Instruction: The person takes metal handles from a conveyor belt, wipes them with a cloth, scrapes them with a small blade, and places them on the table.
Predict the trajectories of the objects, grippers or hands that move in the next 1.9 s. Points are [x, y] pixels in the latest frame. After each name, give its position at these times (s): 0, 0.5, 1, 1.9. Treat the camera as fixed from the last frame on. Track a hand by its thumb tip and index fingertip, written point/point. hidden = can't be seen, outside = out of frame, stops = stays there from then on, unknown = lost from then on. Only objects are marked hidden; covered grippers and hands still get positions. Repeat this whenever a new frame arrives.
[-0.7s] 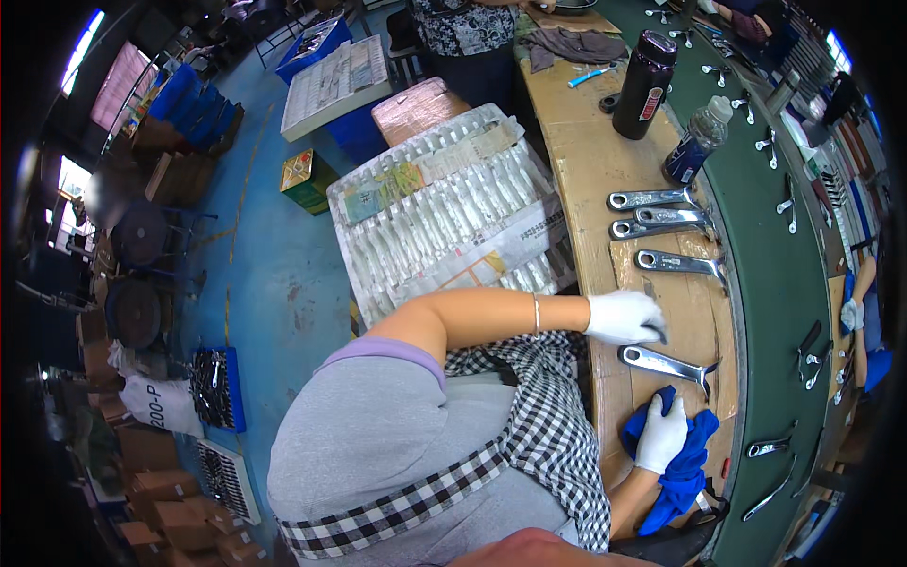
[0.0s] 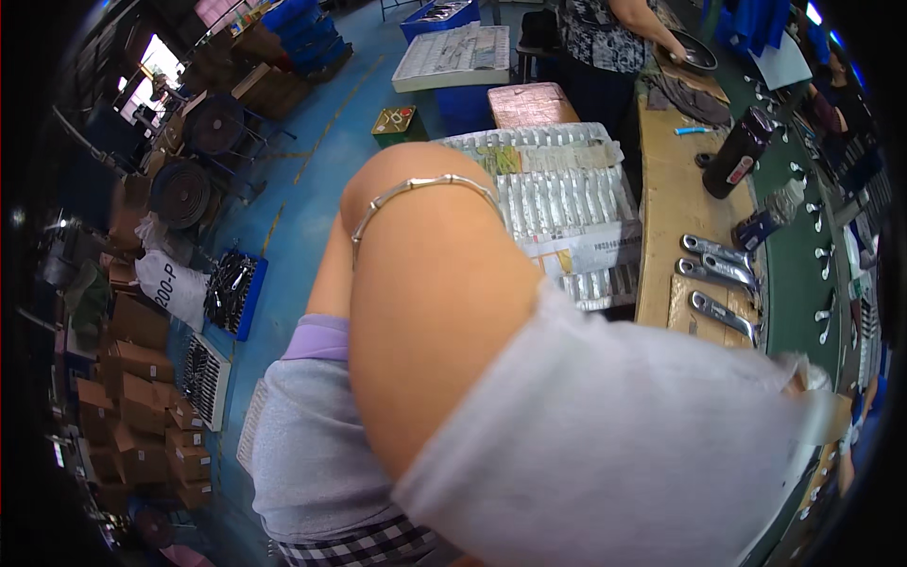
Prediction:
blue cloth: [663, 510] [661, 512] [665, 506] [695, 498]
left hand: [472, 492]/[518, 527] [687, 276]/[705, 266] [660, 417]/[692, 410] [677, 405]/[688, 398]
right hand: [673, 435]/[674, 438] [674, 443]/[677, 451] [663, 461]/[673, 473] [708, 423]/[718, 429]

